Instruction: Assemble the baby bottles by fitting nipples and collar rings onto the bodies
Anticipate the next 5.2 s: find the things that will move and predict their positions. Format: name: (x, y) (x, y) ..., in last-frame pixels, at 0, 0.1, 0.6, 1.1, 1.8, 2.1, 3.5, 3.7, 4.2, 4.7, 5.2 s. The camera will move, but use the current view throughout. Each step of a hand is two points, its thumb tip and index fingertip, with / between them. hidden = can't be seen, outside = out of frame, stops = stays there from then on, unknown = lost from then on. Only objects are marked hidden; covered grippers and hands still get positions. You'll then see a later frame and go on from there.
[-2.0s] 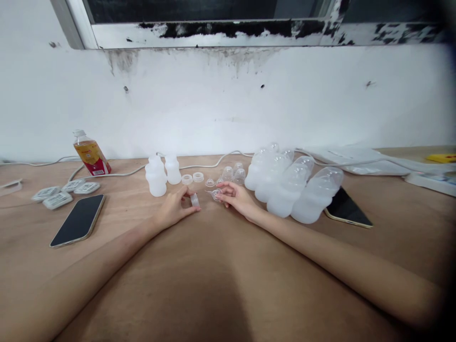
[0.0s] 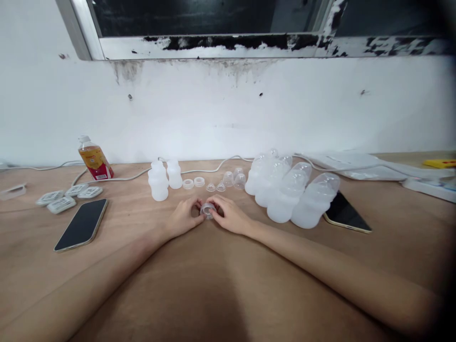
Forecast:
translucent collar ring: (207, 210) (208, 210) (207, 208) (206, 208) (207, 212) (207, 211) (207, 210) (206, 210) (210, 211) (218, 199) (217, 199)
clear silicone nipple: (207, 211) (208, 211) (207, 209) (208, 211) (207, 209) (207, 209) (207, 212) (206, 211) (210, 210) (218, 197) (218, 198)
frosted baby bottle body: (159, 184) (159, 184) (159, 184) (159, 184) (159, 184) (159, 184) (159, 184) (159, 184) (159, 184) (166, 189) (197, 203)
left hand: (205, 214)/(207, 209) (206, 215)/(206, 209) (205, 213)/(205, 210) (202, 213)/(204, 210) (204, 208)/(206, 208) (205, 207)/(206, 208) (204, 213)/(205, 210) (204, 214)/(206, 209) (198, 202)/(197, 190) (176, 191)/(167, 184) (203, 211)/(198, 201)
right hand: (211, 211)/(206, 207) (211, 214)/(204, 206) (212, 212)/(204, 207) (213, 209)/(204, 207) (209, 207)/(205, 207) (211, 206)/(207, 208) (212, 215)/(205, 208) (212, 214)/(204, 208) (215, 209)/(204, 203) (216, 201)/(210, 190) (216, 195)/(211, 189)

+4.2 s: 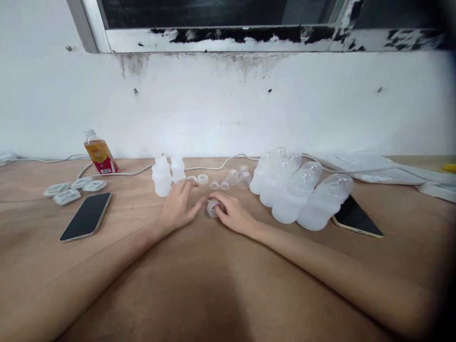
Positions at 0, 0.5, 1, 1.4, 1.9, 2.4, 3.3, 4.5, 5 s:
translucent collar ring: (213, 208) (221, 197) (220, 196) (220, 196) (223, 190) (221, 190) (217, 203) (218, 200) (219, 210)
clear silicone nipple: (213, 207) (221, 195) (221, 195) (221, 195) (226, 190) (225, 188) (223, 202) (223, 198) hidden
frosted baby bottle body: (162, 180) (168, 185) (199, 200) (199, 200) (195, 193) (199, 195) (197, 207) (201, 202) (204, 209)
left hand: (200, 198)/(200, 186) (179, 187)/(169, 180) (206, 208)/(201, 198) (206, 208)/(202, 195) (198, 202)/(196, 186) (202, 206)/(200, 184) (199, 214)/(203, 208) (200, 210)/(205, 191) (202, 216)/(208, 196)
right hand: (218, 207)/(206, 200) (218, 198)/(213, 187) (220, 192)/(214, 186) (218, 193)/(215, 185) (228, 189)/(225, 181) (225, 193)/(225, 180) (216, 213)/(209, 197) unknown

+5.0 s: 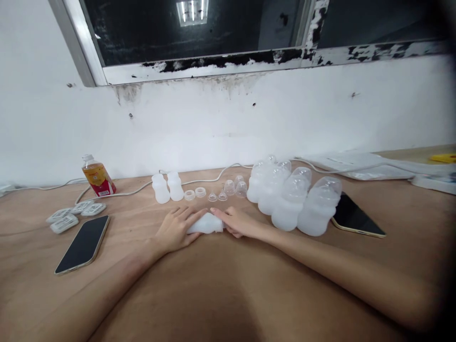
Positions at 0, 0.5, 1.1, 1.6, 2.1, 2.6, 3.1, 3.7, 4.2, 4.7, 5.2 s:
translucent collar ring: (219, 223) (216, 218) (207, 203) (207, 204) (207, 204) (209, 204) (213, 213) (215, 213) (220, 219) (242, 189) (246, 185)
clear silicone nipple: hidden hidden (214, 199) (214, 200) (213, 200) (215, 201) (220, 210) (222, 210) (228, 216) hidden hidden
frosted baby bottle body: (204, 224) (200, 222) (194, 212) (194, 211) (193, 211) (196, 212) (198, 219) (201, 219) (197, 235) (231, 204) (247, 199)
clear dome bottle cap: (241, 188) (241, 188) hidden hidden (228, 201) (222, 203) (226, 210) (225, 210) (227, 216) (246, 182) (244, 178)
left hand: (203, 232)/(207, 210) (204, 232)/(206, 211) (199, 220)/(195, 200) (200, 220)/(196, 200) (199, 220)/(196, 201) (200, 219)/(198, 200) (202, 227)/(200, 205) (205, 229)/(204, 208) (202, 222)/(211, 237) (207, 232)/(214, 222) (206, 232)/(214, 221)
right hand: (215, 208)/(225, 232) (212, 219)/(216, 218) (233, 191)/(229, 181) (235, 203)/(226, 188) (232, 198)/(227, 194) (227, 202)/(221, 194) (219, 217)/(217, 202) (219, 220)/(218, 205) (220, 231)/(215, 212) (237, 199)/(240, 183) (243, 186)/(245, 172)

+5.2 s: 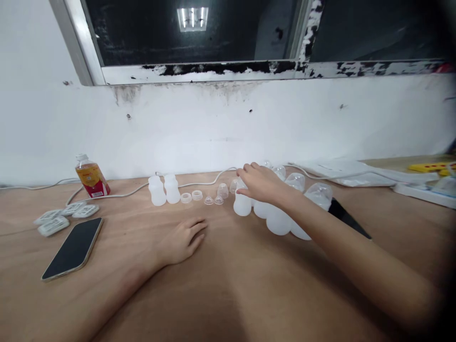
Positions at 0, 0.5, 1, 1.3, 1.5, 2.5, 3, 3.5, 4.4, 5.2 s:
translucent collar ring: (197, 195) (197, 195) (197, 195) (197, 195) (197, 195) (198, 197) (200, 223) (192, 213) (195, 216) (198, 218)
clear silicone nipple: (218, 200) (218, 200) (218, 200) (218, 200) (218, 200) (216, 199) (210, 222) (208, 218) (215, 212) (202, 218)
left hand: (202, 235)/(209, 224) (202, 245)/(208, 223) (203, 247)/(208, 222) (203, 247)/(208, 222) (202, 247)/(209, 222) (202, 201)/(203, 201) (200, 228)/(202, 226) (196, 220)/(192, 207) (198, 224)/(194, 211) (202, 227)/(198, 215)
right hand: (239, 189)/(241, 176) (218, 215)/(213, 194) (213, 252)/(205, 226) (213, 252)/(204, 227) (214, 251)/(204, 227) (218, 201)/(218, 191) (213, 216)/(212, 216) (210, 223)/(203, 215) (217, 211)/(214, 203) (205, 222)/(203, 225)

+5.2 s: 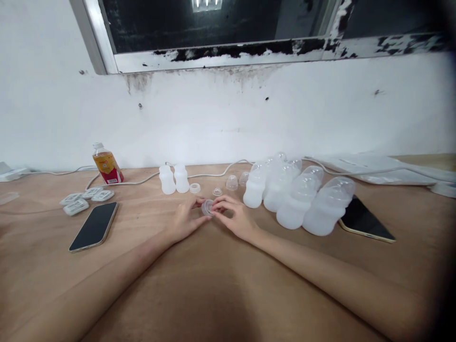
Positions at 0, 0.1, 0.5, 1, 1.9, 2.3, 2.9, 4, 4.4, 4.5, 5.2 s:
translucent collar ring: (207, 207) (207, 205) (213, 209) (212, 214) (211, 215) (212, 216) (212, 214) (212, 213) (211, 211) (217, 207) (222, 199)
clear silicone nipple: (211, 207) (210, 204) (213, 209) (212, 210) (211, 212) (212, 214) (212, 215) (213, 216) (212, 213) (217, 207) (223, 197)
frosted baby bottle body: (182, 179) (182, 179) (182, 179) (182, 179) (182, 179) (182, 179) (182, 179) (182, 179) (182, 179) (182, 179) (200, 201)
left hand: (211, 217)/(207, 204) (211, 216)/(207, 205) (212, 212)/(212, 205) (210, 211)/(210, 210) (209, 212)/(210, 211) (207, 216)/(209, 213) (209, 218)/(210, 215) (207, 218)/(211, 214) (210, 216)/(211, 209) (202, 201)/(203, 189) (207, 202)/(201, 179)
right hand: (214, 212)/(212, 214) (215, 211)/(211, 209) (213, 209)/(212, 207) (215, 210)/(214, 210) (215, 211)/(212, 211) (217, 214)/(214, 214) (217, 218)/(213, 214) (217, 215)/(212, 213) (216, 213)/(210, 208) (219, 207)/(210, 199) (226, 195)/(224, 189)

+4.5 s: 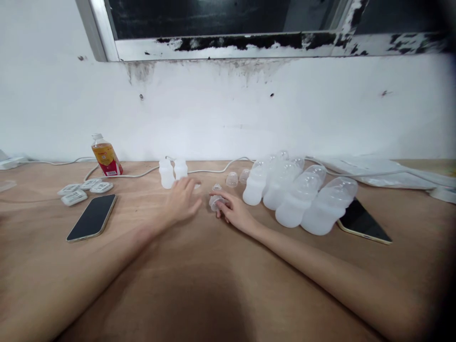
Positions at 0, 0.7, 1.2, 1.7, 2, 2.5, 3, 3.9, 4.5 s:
translucent collar ring: (216, 202) (222, 194) (221, 193) (222, 195) (221, 201) (221, 204) (222, 206) (221, 206) (205, 183)
clear silicone nipple: (216, 202) (222, 193) (223, 191) (227, 193) (228, 201) (227, 204) hidden hidden (211, 178)
frosted baby bottle body: (181, 170) (199, 195) (204, 197) (205, 201) (204, 205) (204, 207) (205, 208) (207, 206) (191, 192)
left hand: (202, 196)/(203, 184) (206, 197)/(201, 174) (210, 207)/(206, 196) (207, 210)/(207, 192) (206, 212)/(209, 198) (205, 216)/(209, 195) (206, 217)/(210, 197) (203, 214)/(208, 198) (196, 199)/(192, 187)
right hand: (218, 203)/(210, 195) (226, 191)/(224, 184) (226, 192)/(224, 189) (224, 197)/(227, 188) (223, 212)/(220, 194) (224, 196)/(218, 199) (223, 200)/(217, 202) (216, 194)/(221, 210) (219, 166)/(218, 174)

